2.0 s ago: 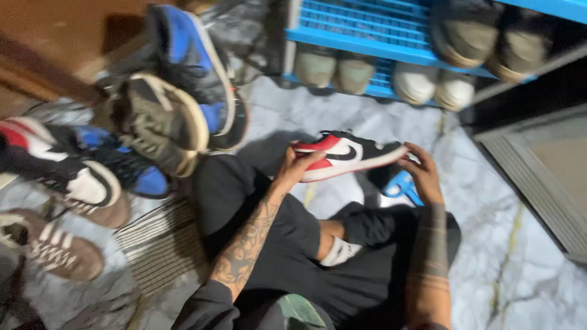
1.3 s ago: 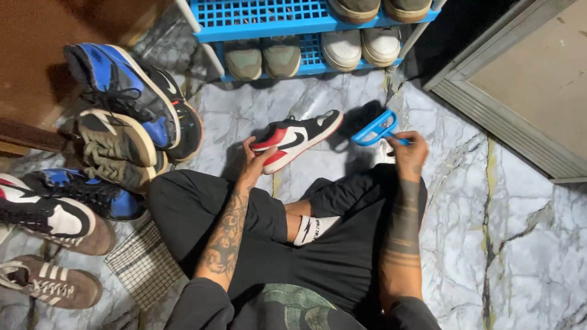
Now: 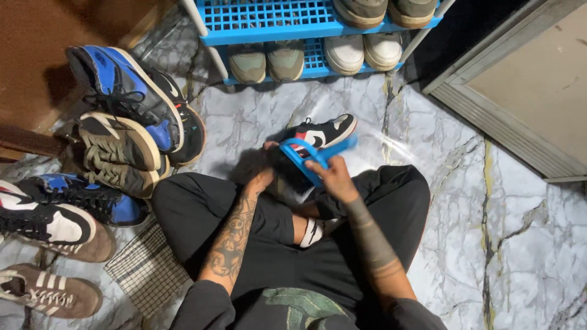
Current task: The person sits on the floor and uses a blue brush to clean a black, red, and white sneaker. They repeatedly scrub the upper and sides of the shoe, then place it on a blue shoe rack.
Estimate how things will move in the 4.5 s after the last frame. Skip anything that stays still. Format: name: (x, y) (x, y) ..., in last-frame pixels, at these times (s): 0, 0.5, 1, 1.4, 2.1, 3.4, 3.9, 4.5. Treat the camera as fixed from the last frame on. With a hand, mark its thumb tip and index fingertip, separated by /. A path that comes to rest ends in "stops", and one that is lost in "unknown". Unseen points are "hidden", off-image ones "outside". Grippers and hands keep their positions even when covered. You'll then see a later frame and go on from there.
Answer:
black, red and white low-top sneaker: (315, 138) (313, 135) (309, 136) (321, 138) (307, 147) (310, 141) (313, 141) (303, 140)
blue brush with black bristles: (303, 163) (306, 145) (314, 142) (309, 146) (329, 137) (369, 123) (396, 122) (389, 122)
left hand: (281, 152)/(280, 145) (289, 150)/(279, 140) (290, 145)/(271, 132) (291, 148)/(282, 138) (293, 159)/(284, 145) (288, 147)/(275, 133) (287, 148)/(273, 135) (276, 148)/(264, 138)
right hand: (307, 164)/(320, 174) (317, 159)/(311, 145) (316, 147)/(320, 145) (323, 161)/(326, 150) (341, 146)/(343, 141) (372, 143)/(375, 136) (386, 140)/(389, 132) (380, 136)/(388, 134)

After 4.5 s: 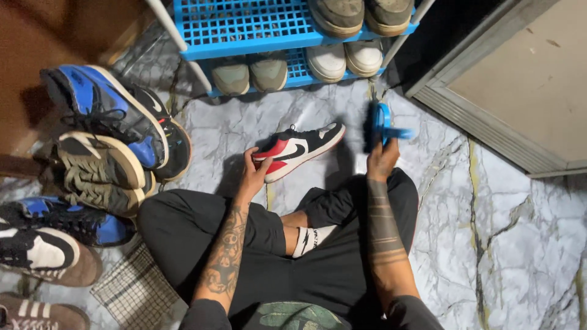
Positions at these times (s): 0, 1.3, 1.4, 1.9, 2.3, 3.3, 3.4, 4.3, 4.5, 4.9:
black, red and white low-top sneaker: (297, 148) (302, 154) (302, 153) (300, 142) (302, 148) (297, 151) (297, 151) (284, 174) (287, 189) (293, 196)
blue brush with black bristles: (380, 127) (342, 135) (297, 152) (278, 159) (380, 126) (338, 141) (332, 148) (330, 157) (346, 164) (357, 179)
left hand: (271, 157)/(258, 148) (281, 162)/(268, 147) (281, 162)/(268, 148) (271, 154)/(261, 145) (274, 155)/(264, 146) (276, 156)/(266, 147) (279, 158)/(265, 146) (282, 185)/(265, 164) (288, 202)/(267, 179) (284, 209)/(263, 183)
right hand: (372, 142)/(380, 139) (353, 153)/(355, 140) (317, 172)/(313, 156) (294, 172)/(297, 170) (375, 139)/(381, 128) (333, 149)/(341, 152) (326, 158)/(332, 159) (319, 176)/(330, 174) (336, 182)/(349, 175) (350, 198)/(372, 192)

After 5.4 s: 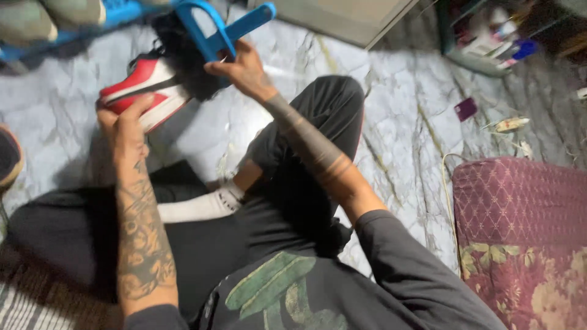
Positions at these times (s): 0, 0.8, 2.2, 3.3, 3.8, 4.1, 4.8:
black, red and white low-top sneaker: (165, 84) (181, 98) (198, 97) (197, 98) (197, 103) (200, 102) (202, 109)
blue brush with black bristles: (205, 37) (226, 67) (223, 78) (177, 123) (198, 96) (224, 84) (249, 76)
left hand: (152, 100)/(123, 93) (172, 104)/(156, 107) (171, 108)/(142, 98) (173, 120)/(145, 114) (172, 121)/(155, 119) (180, 116)/(148, 99) (183, 128)/(159, 97)
right hand: (205, 69)/(218, 60) (223, 86)/(234, 77) (242, 90)/(237, 81) (207, 131)/(202, 121) (210, 110)/(211, 100) (239, 101)/(238, 93) (249, 84)/(254, 67)

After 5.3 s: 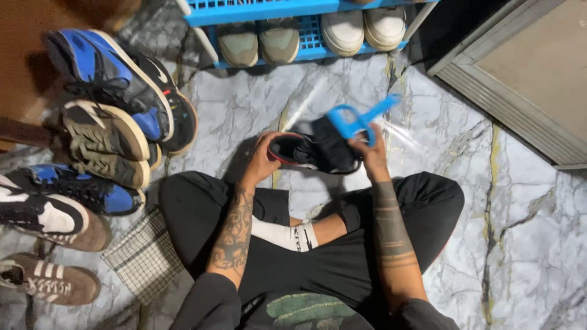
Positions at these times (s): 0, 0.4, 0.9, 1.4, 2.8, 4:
black, red and white low-top sneaker: (312, 152) (307, 152) (315, 145) (317, 137) (318, 126) (315, 130)
blue brush with black bristles: (349, 128) (345, 137) (378, 124) (399, 119) (312, 151) (376, 109)
left hand: (277, 162)/(282, 133) (282, 164)/(277, 131) (294, 162)/(278, 135) (295, 150)/(279, 134) (285, 148)/(283, 143) (282, 146)/(278, 139)
right hand: (353, 138)/(366, 124) (353, 144)/(369, 127) (373, 137)/(385, 131) (384, 136)/(391, 134) (324, 163)/(329, 160) (367, 139)/(369, 131)

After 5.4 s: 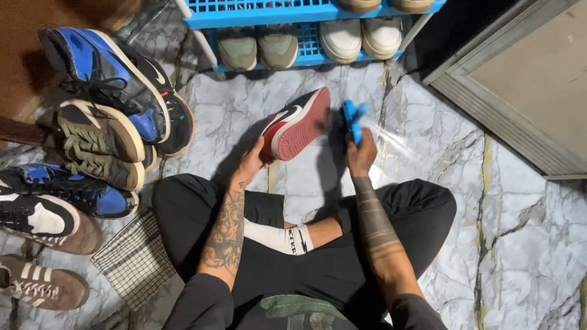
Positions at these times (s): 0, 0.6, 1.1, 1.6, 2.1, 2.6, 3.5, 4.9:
black, red and white low-top sneaker: (296, 125) (302, 139) (295, 134) (289, 131) (288, 130) (289, 125) (298, 142) (278, 141)
blue brush with black bristles: (351, 122) (352, 130) (334, 129) (318, 129) (328, 115) (321, 118) (287, 150) (349, 121)
left hand: (262, 135)/(271, 143) (261, 136)/(269, 149) (261, 150)/(266, 153) (264, 157)/(264, 157) (259, 147)/(255, 156) (267, 155)/(247, 126) (283, 167)/(264, 145) (247, 147)/(234, 127)
right hand: (347, 139)/(352, 139) (345, 144)/(351, 143) (331, 148)/(337, 152) (320, 146)/(326, 153) (327, 130)/(336, 138) (332, 131)/(335, 132) (297, 173)/(304, 167) (338, 136)/(344, 141)

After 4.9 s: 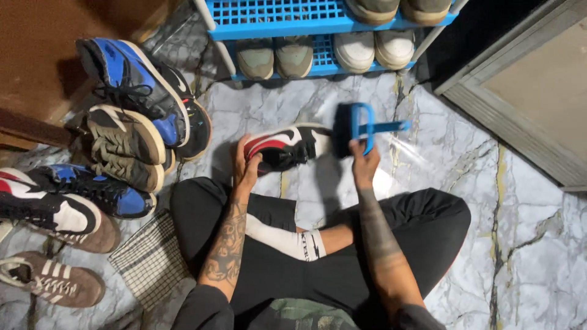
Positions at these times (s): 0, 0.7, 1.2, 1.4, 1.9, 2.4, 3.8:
blue brush with black bristles: (360, 129) (354, 134) (360, 128) (328, 144) (362, 132) (332, 135) (324, 142)
left hand: (259, 151)/(248, 132) (266, 150)/(266, 163) (270, 154)/(278, 169) (267, 154)/(277, 169) (270, 154)/(276, 169) (268, 150)/(259, 135) (276, 161)/(255, 153)
right hand: (348, 143)/(354, 149) (346, 148)/(351, 151) (353, 143)/(359, 148) (325, 161)/(330, 165) (353, 145)/(362, 153) (338, 147)/(347, 154) (323, 162)/(328, 163)

